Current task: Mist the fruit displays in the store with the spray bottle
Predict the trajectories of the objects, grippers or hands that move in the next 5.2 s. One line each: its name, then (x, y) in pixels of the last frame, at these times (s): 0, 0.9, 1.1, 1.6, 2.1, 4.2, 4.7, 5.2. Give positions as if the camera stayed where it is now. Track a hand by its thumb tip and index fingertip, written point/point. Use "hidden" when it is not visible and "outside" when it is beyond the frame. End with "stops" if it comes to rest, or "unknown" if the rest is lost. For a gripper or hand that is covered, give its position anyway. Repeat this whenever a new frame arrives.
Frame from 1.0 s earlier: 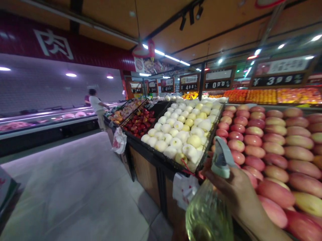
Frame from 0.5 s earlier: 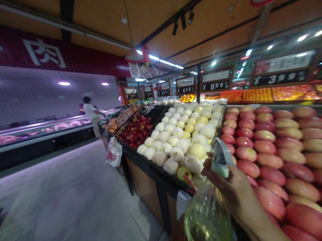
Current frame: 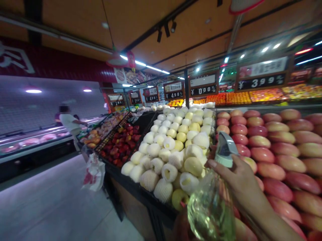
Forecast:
clear yellow-green spray bottle: (213, 193) (162, 159) (155, 155) (139, 157) (132, 162) (150, 217) (104, 193) (82, 180)
left hand: (201, 217)/(206, 208) (149, 181)/(166, 169) (145, 177)/(158, 170) (130, 176)/(143, 171) (124, 186)/(133, 178) (136, 240)/outside (98, 211)/(112, 209) (58, 211)/(91, 189)
right hand: (208, 157)/(211, 156) (159, 133)/(166, 134) (153, 133)/(159, 134) (136, 136)/(141, 135) (127, 142)/(133, 140) (141, 180)/(153, 173) (95, 165)/(112, 160) (82, 158)/(98, 154)

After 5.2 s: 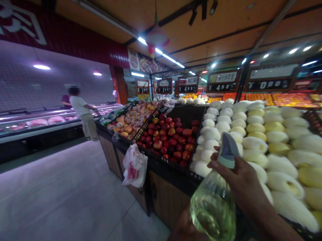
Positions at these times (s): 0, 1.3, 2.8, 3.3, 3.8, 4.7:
clear yellow-green spray bottle: (215, 193) (170, 164) (140, 145) (130, 154) (149, 170) (121, 153)
left hand: outside/(211, 204) (164, 187)/(170, 174) unknown
right hand: (211, 159)/(213, 153) (166, 140)/(169, 138) (136, 133)/(138, 129) (129, 142)/(132, 139) (148, 150)/(156, 148) (120, 138)/(123, 136)

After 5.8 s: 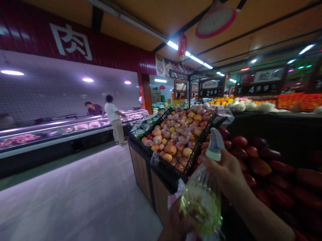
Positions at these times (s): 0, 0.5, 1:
clear yellow-green spray bottle: (203, 187) (199, 151) (189, 147)
left hand: (193, 222)/(199, 197) (192, 169)/(197, 163) (185, 162)/(189, 158)
right hand: (199, 154)/(202, 148) (197, 128)/(199, 126) (185, 126)/(187, 126)

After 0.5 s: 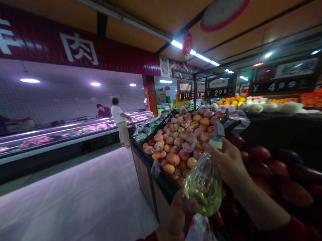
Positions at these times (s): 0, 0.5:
clear yellow-green spray bottle: (206, 174) (192, 166)
left hand: (196, 202)/(204, 189) (186, 189)/(193, 180)
right hand: (202, 142)/(205, 138) (188, 137)/(191, 136)

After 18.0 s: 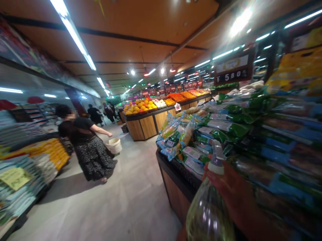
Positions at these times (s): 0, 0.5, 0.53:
clear yellow-green spray bottle: (210, 202) (178, 169) (176, 167)
right hand: (206, 168)/(205, 158) (181, 147)/(184, 147) (179, 146)/(183, 145)

